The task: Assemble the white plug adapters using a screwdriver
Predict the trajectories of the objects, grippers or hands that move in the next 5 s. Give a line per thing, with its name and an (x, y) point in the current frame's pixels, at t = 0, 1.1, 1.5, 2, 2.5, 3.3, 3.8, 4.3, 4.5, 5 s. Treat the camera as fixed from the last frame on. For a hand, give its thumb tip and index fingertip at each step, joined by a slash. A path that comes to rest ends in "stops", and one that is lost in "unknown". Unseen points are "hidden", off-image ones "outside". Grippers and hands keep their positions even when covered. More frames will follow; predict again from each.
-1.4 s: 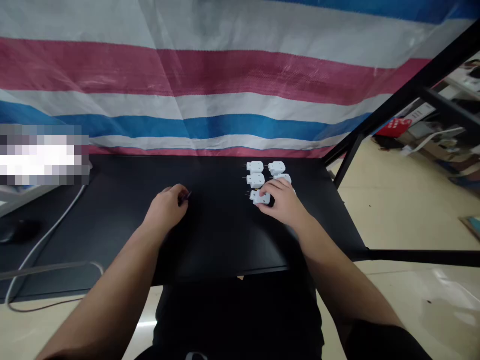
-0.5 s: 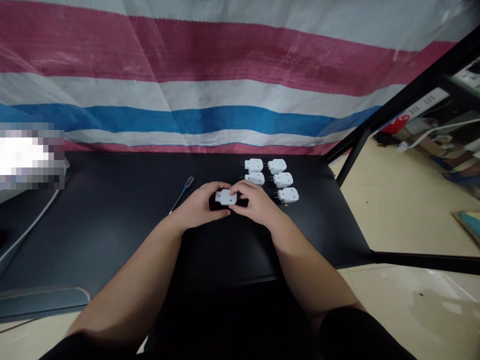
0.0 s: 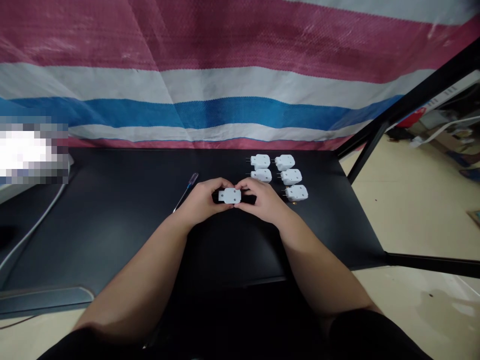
white plug adapter body: (230, 197) (230, 197) (224, 192) (223, 189) (222, 188) (226, 192) (229, 194) (228, 190) (227, 186) (229, 184)
white plug cover plate: (231, 195) (231, 195) (233, 190) (235, 210) stops
left hand: (232, 205)/(234, 192) (233, 205)/(232, 192) (228, 201)/(229, 187) (226, 198)/(225, 183) (228, 199)/(225, 182) (231, 203)/(231, 187) (232, 203)/(234, 188) (229, 196)/(228, 185) (228, 193)/(226, 180) (231, 194)/(227, 180)
right hand: (236, 206)/(235, 194) (237, 204)/(234, 203) (239, 199)/(238, 193) (246, 218)/(243, 214) (243, 214)/(243, 207) (237, 198)/(234, 190) (237, 197)/(235, 190) (237, 195)/(234, 189) (235, 197)/(237, 190) (234, 190)/(242, 186)

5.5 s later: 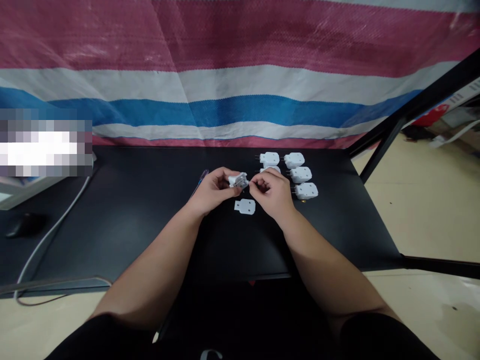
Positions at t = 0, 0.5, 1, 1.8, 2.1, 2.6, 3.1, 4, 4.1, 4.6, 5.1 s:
left hand: (244, 192)/(240, 177) (238, 186)/(234, 174) (238, 185)/(235, 173) (234, 185)/(234, 174) (232, 182)/(232, 174) (240, 183)/(235, 174) (243, 188)/(236, 175) stops
right hand: (253, 183)/(252, 186) (257, 196)/(255, 198) (278, 200)/(274, 200) (274, 202)/(272, 206) (252, 193)/(254, 194) (246, 184)/(245, 185) (248, 180)/(246, 180) (243, 179)/(249, 181) stops

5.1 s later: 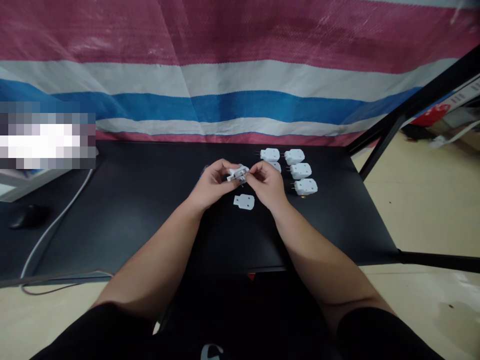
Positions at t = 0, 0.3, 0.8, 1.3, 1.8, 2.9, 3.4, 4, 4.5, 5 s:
left hand: (243, 184)/(238, 172) (235, 176)/(230, 165) (234, 175)/(230, 167) (241, 179)/(232, 174) (242, 181)/(233, 174) (238, 176)/(229, 170) (239, 176)/(229, 169) (242, 181)/(231, 170) stops
right hand: (244, 175)/(249, 176) (251, 177)/(251, 180) (254, 188)/(251, 191) (242, 178)/(242, 180) (242, 177)/(243, 181) (234, 183)/(244, 178) (236, 179)/(247, 176) (243, 173)/(247, 174) stops

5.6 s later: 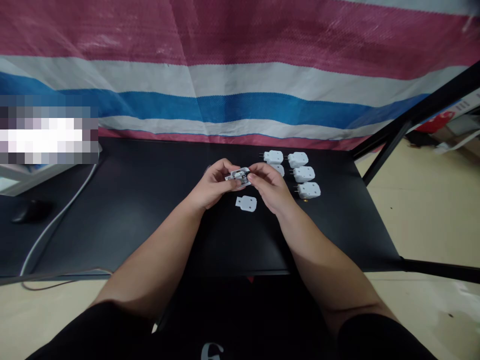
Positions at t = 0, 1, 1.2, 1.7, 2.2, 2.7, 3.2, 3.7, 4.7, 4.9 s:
white plug adapter body: (239, 177) (234, 175) (235, 181) (240, 185) (239, 187) (238, 186) (240, 185) (240, 185) (225, 173) (226, 176)
white plug cover plate: (247, 203) (247, 196) (246, 181) (240, 182) (239, 183) (239, 182) (241, 181) (241, 181) (223, 174) (224, 178)
screwdriver with red and blue handle: (207, 170) (207, 170) (207, 170) (207, 170) (207, 170) (203, 169) (235, 184) (250, 181) (266, 165) (263, 168)
left hand: (243, 184)/(236, 173) (241, 185)/(235, 170) (244, 192)/(240, 178) (244, 195)/(239, 183) (237, 183)/(235, 180) (213, 169)/(213, 164) (248, 191)/(230, 177) (242, 183)/(228, 167) (225, 170)/(231, 163) (229, 175)/(232, 167)
right hand: (247, 175)/(249, 171) (251, 204)/(244, 194) (251, 190)/(246, 182) (244, 191)/(240, 189) (242, 192)/(240, 191) (243, 194)/(238, 186) (238, 194)/(237, 187) (244, 184)/(244, 173) (268, 162)/(270, 164) (262, 170)/(264, 168)

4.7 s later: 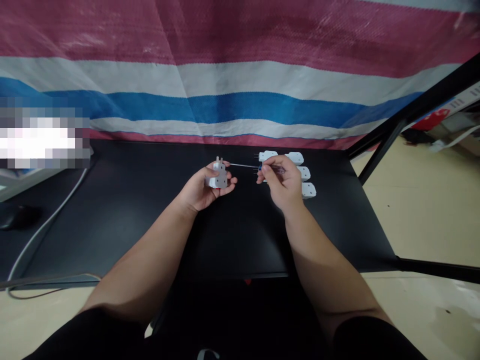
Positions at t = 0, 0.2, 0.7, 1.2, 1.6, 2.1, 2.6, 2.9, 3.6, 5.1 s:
screwdriver with red and blue handle: (257, 168) (255, 171) (254, 172) (254, 172) (253, 173) stops
left hand: (219, 173)/(226, 165) (223, 177)/(227, 169) (226, 179)/(230, 170) (227, 171)/(228, 171) (230, 176)/(228, 171) (232, 186)/(228, 174) (228, 185)/(226, 173) (228, 185)/(226, 172) (230, 183)/(226, 176) (232, 176)/(227, 175)
right hand: (262, 164)/(264, 165) (257, 172)/(258, 170) (257, 175)/(257, 171) (255, 176)/(257, 172) (254, 176)/(255, 171) (255, 172)/(255, 175) (252, 176)/(255, 175) (253, 172)/(252, 179) (251, 175)/(256, 182) (250, 180)/(254, 179)

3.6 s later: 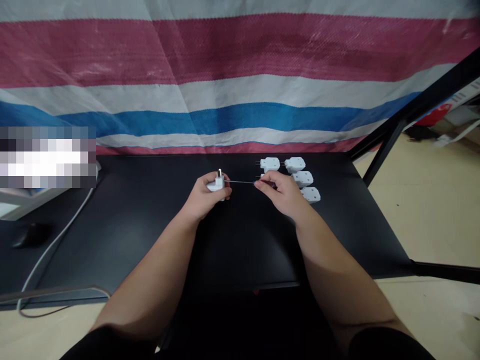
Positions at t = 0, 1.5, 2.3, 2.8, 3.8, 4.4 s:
left hand: (233, 192)/(229, 184) (234, 184)/(230, 184) (228, 175)/(227, 178) (221, 175)/(223, 176) (229, 183)/(227, 181) (227, 183)/(226, 181)
right hand: (253, 183)/(259, 189) (253, 187)/(256, 186) (254, 186)/(254, 182) (255, 188)/(255, 185) (252, 185)/(255, 191) (250, 194)/(252, 188)

